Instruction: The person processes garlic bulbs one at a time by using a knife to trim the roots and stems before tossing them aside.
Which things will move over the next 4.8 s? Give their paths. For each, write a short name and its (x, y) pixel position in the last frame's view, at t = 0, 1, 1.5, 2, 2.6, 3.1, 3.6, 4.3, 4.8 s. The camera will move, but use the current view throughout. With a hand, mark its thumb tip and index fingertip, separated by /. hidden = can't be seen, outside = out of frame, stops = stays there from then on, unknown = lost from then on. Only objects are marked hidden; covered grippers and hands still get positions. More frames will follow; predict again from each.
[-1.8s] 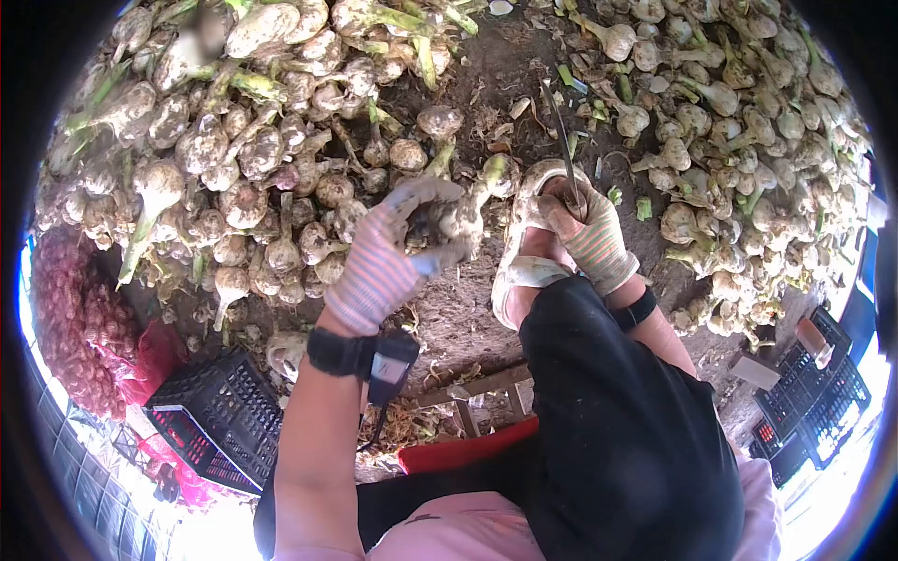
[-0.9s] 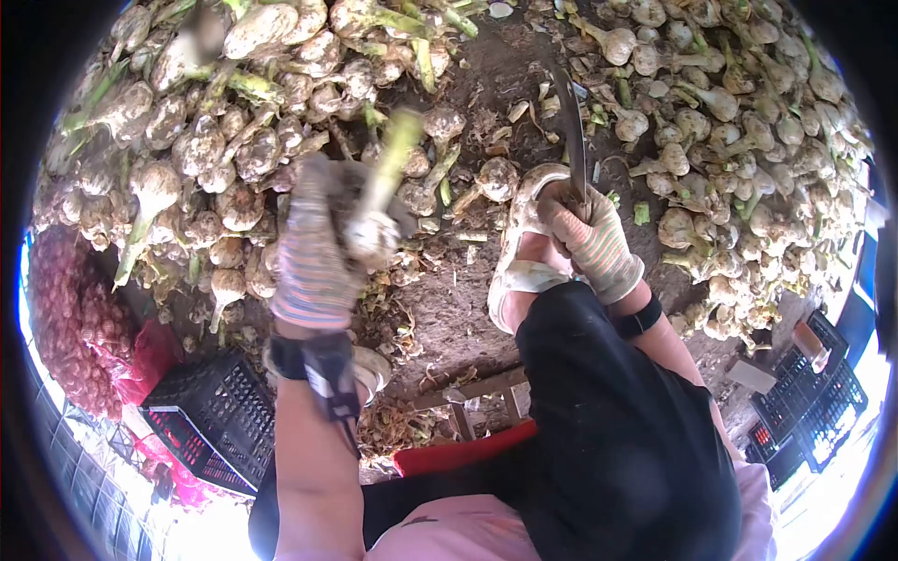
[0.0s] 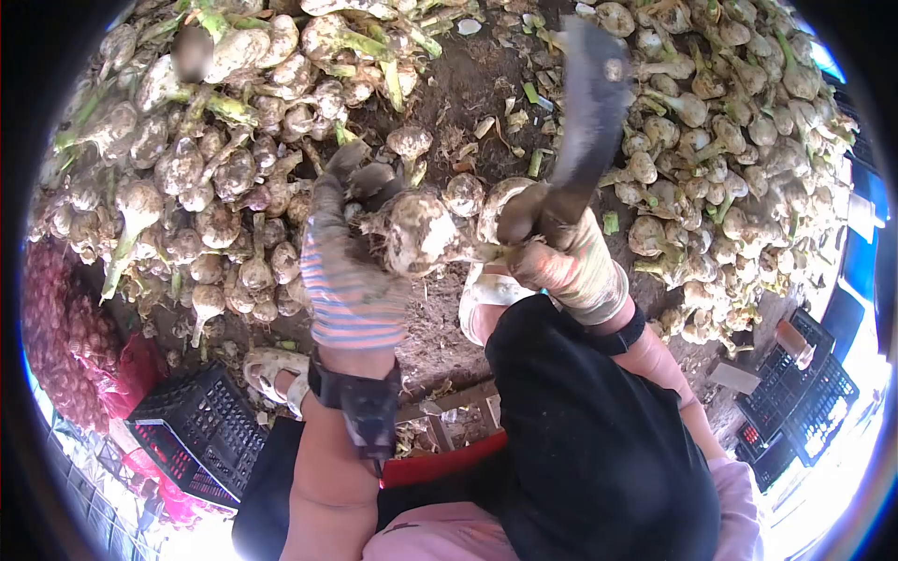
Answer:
broad-bladed knife: (589, 119) (424, 272) (483, 188) (457, 260) (449, 278) (580, 177) (556, 189) (564, 186) (422, 273)
garlic bulb: (417, 233) (445, 215) (472, 311) (449, 217) (467, 232) (408, 212) (362, 221) hidden hidden
garlic bulb: (408, 142) (408, 142) (408, 142) (408, 142) (408, 142) (408, 142) (408, 142) (427, 136) (438, 207)
left hand: (314, 181)/(353, 156) (451, 285)/(452, 221) (488, 315)/(500, 260) (480, 301)/(467, 211) (462, 310)/(462, 266) (416, 227)/(411, 164) (305, 173)/(354, 180) (465, 155)/(431, 112) (426, 283)/(428, 238)
right hand: (514, 265)/(516, 243) (515, 269)/(501, 230) (525, 234)/(531, 205) (530, 274)/(529, 235) (525, 275)/(525, 240) (561, 227)/(571, 228) (538, 253)/(534, 251) (542, 218)/(544, 219) (518, 265)/(516, 235)

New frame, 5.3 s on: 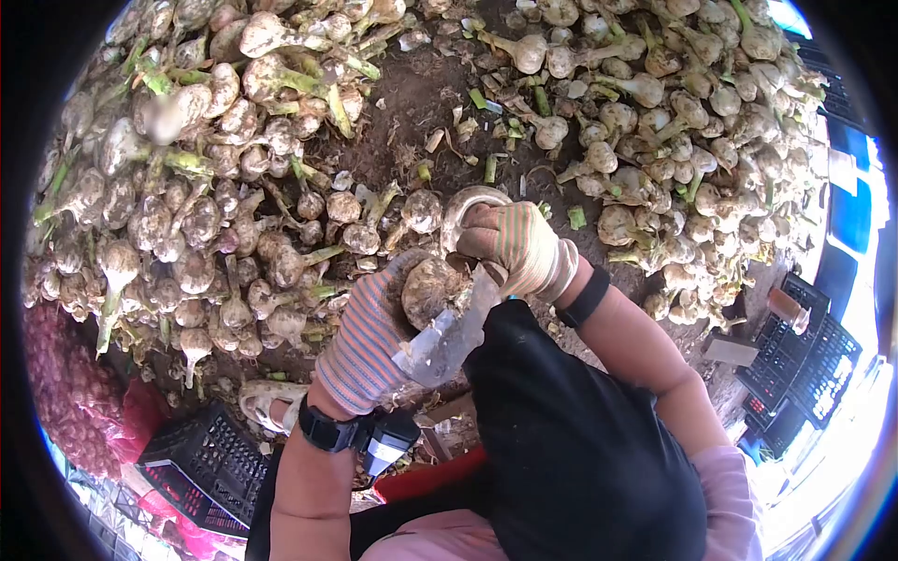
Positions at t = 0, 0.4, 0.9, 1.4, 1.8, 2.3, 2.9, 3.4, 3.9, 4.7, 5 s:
broad-bladed knife: (452, 331) (540, 166) (465, 188) (576, 167) (424, 269) (445, 346) (517, 171) (511, 180) (564, 181) (437, 221) (427, 232)
garlic bulb: (435, 290) (403, 276) (353, 283) hidden hidden hidden hidden hidden hidden hidden hidden
garlic bulb: (422, 212) (422, 212) (422, 211) (422, 210) (406, 217) (442, 287) (347, 232) (377, 227) (430, 162) hidden hidden
garlic bulb: (361, 238) (361, 238) (361, 238) (361, 238) (361, 238) (361, 238) hidden hidden hidden (366, 240) (391, 259)
left hand: (463, 323)/(440, 264) (439, 311)/(404, 210) (315, 260)/(321, 232) (421, 236)/(419, 175) (419, 252)/(397, 193) (467, 313)/(449, 257) (335, 255)/(352, 171) (320, 237)/(364, 170) (472, 206)/(461, 182) (399, 241)/(380, 208) (409, 264)/(398, 231)
right hand: (474, 279)/(462, 252) (518, 200)/(526, 198) (464, 245)/(476, 236) (527, 224)/(531, 229) (493, 276)/(498, 246) (489, 283)/(481, 253) (494, 256)/(499, 256) (477, 261)/(493, 262) (511, 250)/(514, 249) (481, 263)/(480, 235) (476, 248)/(480, 222)

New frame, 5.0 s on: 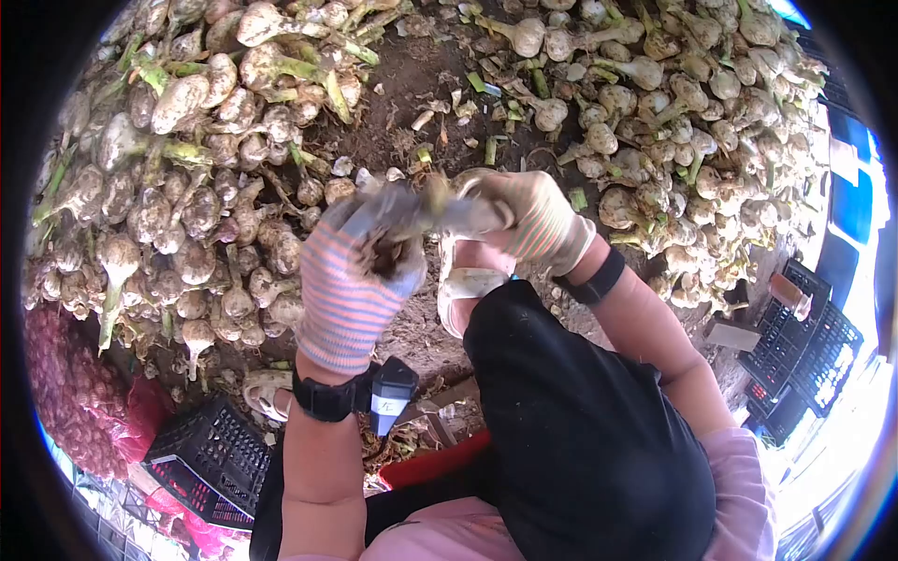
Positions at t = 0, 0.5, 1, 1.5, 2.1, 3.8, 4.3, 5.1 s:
broad-bladed knife: (428, 213) (466, 190) (397, 271) (457, 319) (535, 123) (483, 249) (510, 172) (529, 152)
garlic bulb: (393, 238) (427, 208) (411, 216) (444, 276) (703, 235) hidden hidden hidden
garlic bulb: (338, 191) (338, 191) (338, 191) (338, 191) (338, 191) (432, 292) (378, 240) hidden
garlic bulb: (283, 252) (283, 252) (283, 252) (283, 252) (283, 252) (283, 252) (283, 252) (304, 231)
left hand: (411, 244)/(399, 212) (413, 234)/(390, 185) (411, 288)/(404, 248) (467, 302)/(477, 264) (600, 303)/(568, 170) (475, 334)/(459, 263) (342, 219)/(365, 171) (345, 205)/(321, 164)
right hand: (478, 228)/(481, 203) (463, 243)/(470, 233) (485, 266)/(485, 235) (483, 250)/(482, 233) (534, 191)/(519, 184) (490, 220)/(495, 205) (487, 244)/(493, 241) (499, 216)/(502, 223)

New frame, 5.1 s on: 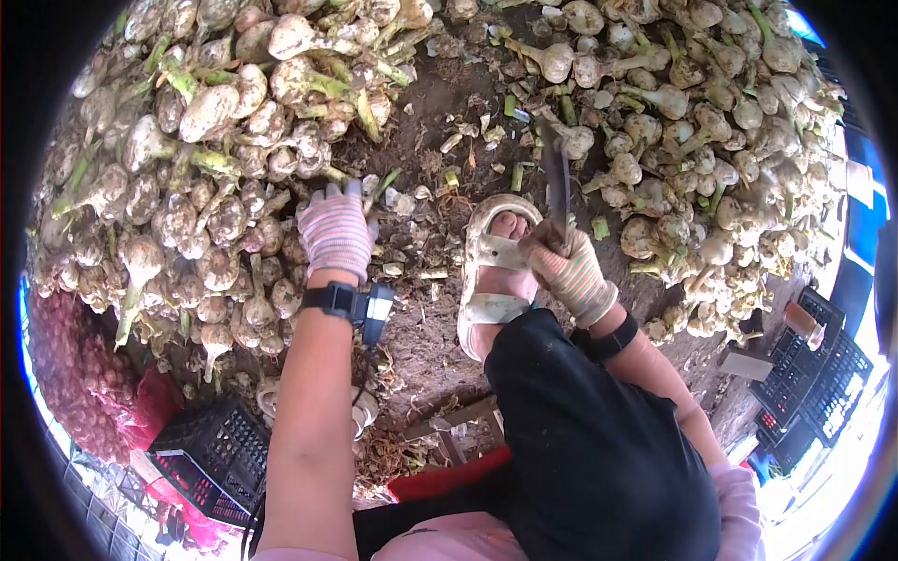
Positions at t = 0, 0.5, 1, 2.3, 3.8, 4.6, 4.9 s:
broad-bladed knife: (556, 182) (494, 200) (513, 213) (509, 197) (516, 202) (422, 273) (405, 324)
garlic bulb: (333, 251) (345, 239) (347, 199) (402, 131) stops
small garlic bulb: hidden hidden (396, 262) (177, 411) hidden hidden hidden
garlic bulb: (308, 323) (308, 323) (308, 323) (308, 323) (355, 277) (416, 244) (406, 269)
left hand: (371, 224)/(349, 181) (364, 228)/(368, 219) (396, 258)/(395, 223) (196, 399)/(175, 387) (386, 265)/(382, 237) (430, 305)/(412, 251) (405, 313)/(394, 262)
right hand: (523, 245)/(526, 252) (496, 255)/(500, 244) (498, 256)/(496, 243) (494, 255)/(491, 241) (507, 260)/(508, 252) (496, 291)/(501, 262) (496, 309)/(490, 276)

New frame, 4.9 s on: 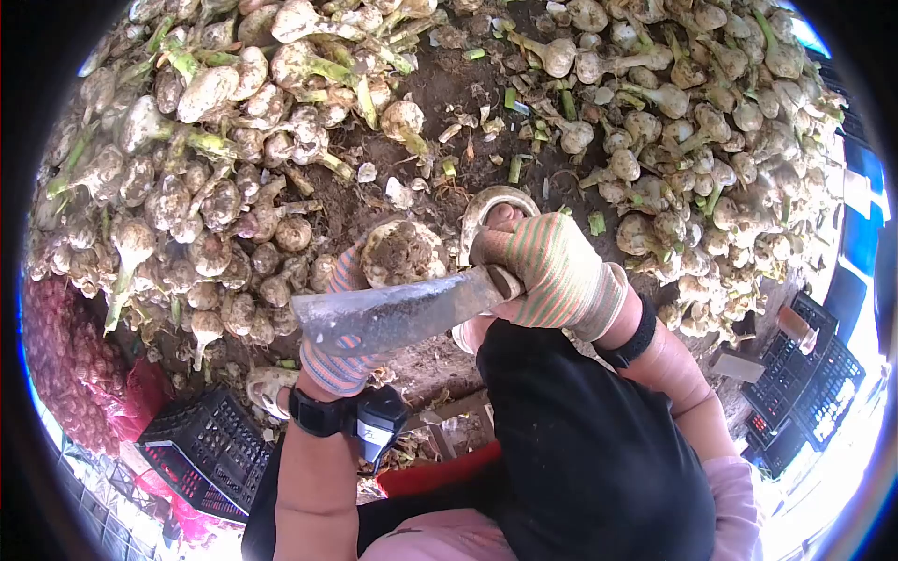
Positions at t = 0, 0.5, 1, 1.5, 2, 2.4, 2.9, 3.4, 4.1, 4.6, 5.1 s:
broad-bladed knife: (400, 311) (428, 362) (565, 153) (530, 165) (457, 229) (409, 307) (543, 192) (500, 223) (555, 149) (487, 182) (394, 294)
garlic bulb: (401, 119) (401, 119) (401, 119) (402, 116) (383, 213) (424, 251) (420, 277) (363, 295) hidden hidden hidden
garlic bulb: (403, 255) (428, 304) (472, 237) hidden hidden hidden hidden hidden hidden hidden hidden
garlic bulb: hidden hidden hidden hidden hidden hidden hidden hidden hidden (359, 209) (388, 250)
left hand: (401, 300)/(390, 249) (434, 346)/(430, 293) (536, 339)/(534, 263) (415, 115)/(415, 129) (437, 252)/(410, 182) (420, 327)/(408, 281) (442, 349)/(425, 230) (298, 212)/(333, 254) (340, 57)/(349, 61) (360, 259)/(348, 233) (398, 329)/(387, 256)
right hand: (493, 298)/(488, 264) (490, 314)/(482, 285) (536, 216)/(531, 207) (512, 228)/(503, 216) (514, 255)/(516, 231) (494, 298)/(490, 265) (536, 237)/(540, 233) (493, 256)/(497, 249) (515, 214)/(521, 223) (493, 227)/(488, 214) (481, 298)/(477, 257)

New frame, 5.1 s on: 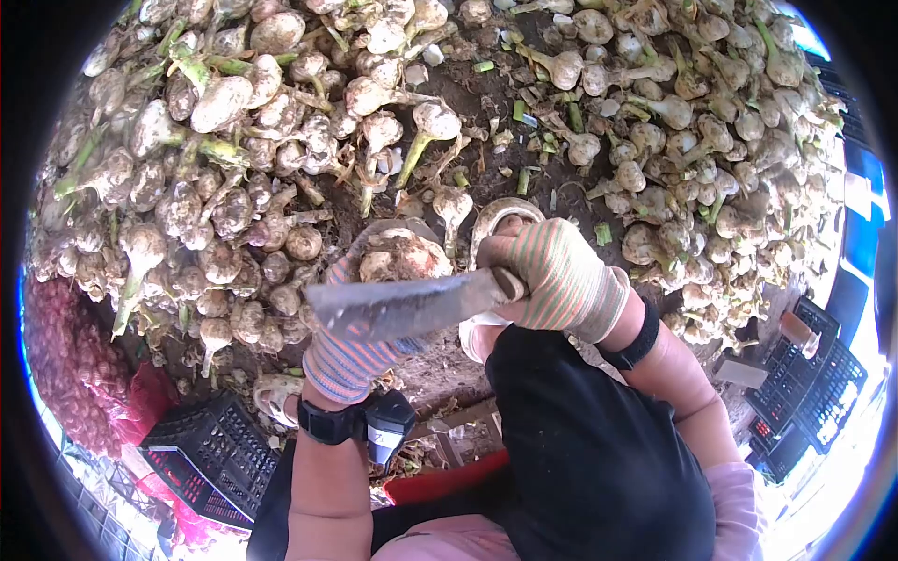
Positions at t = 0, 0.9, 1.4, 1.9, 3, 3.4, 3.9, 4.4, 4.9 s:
broad-bladed knife: (410, 304) (463, 356) (541, 205) (574, 191) (422, 302) (475, 341) (585, 192) (582, 193) (581, 183)
garlic bulb: (403, 261) (450, 305) (391, 251) (415, 200) hidden hidden hidden hidden hidden
garlic bulb: (436, 121) (436, 121) (436, 121) (436, 121) (445, 232) (487, 276) (451, 232) (478, 168) hidden
left hand: (412, 339)/(402, 267) (427, 304)/(448, 289) (396, 280)/(393, 202) (407, 194)/(435, 167) (406, 259)/(419, 210) (517, 296)/(482, 229) (430, 244)/(427, 189) (378, 184)/(460, 132) (457, 232)/(433, 187)
right hand: (494, 308)/(491, 268) (502, 294)/(492, 266) (524, 262)/(522, 247) (540, 257)/(537, 260) (517, 300)/(513, 261) (520, 282)/(513, 256) (562, 231)/(569, 231) (540, 255)/(534, 247) (555, 237)/(554, 236)

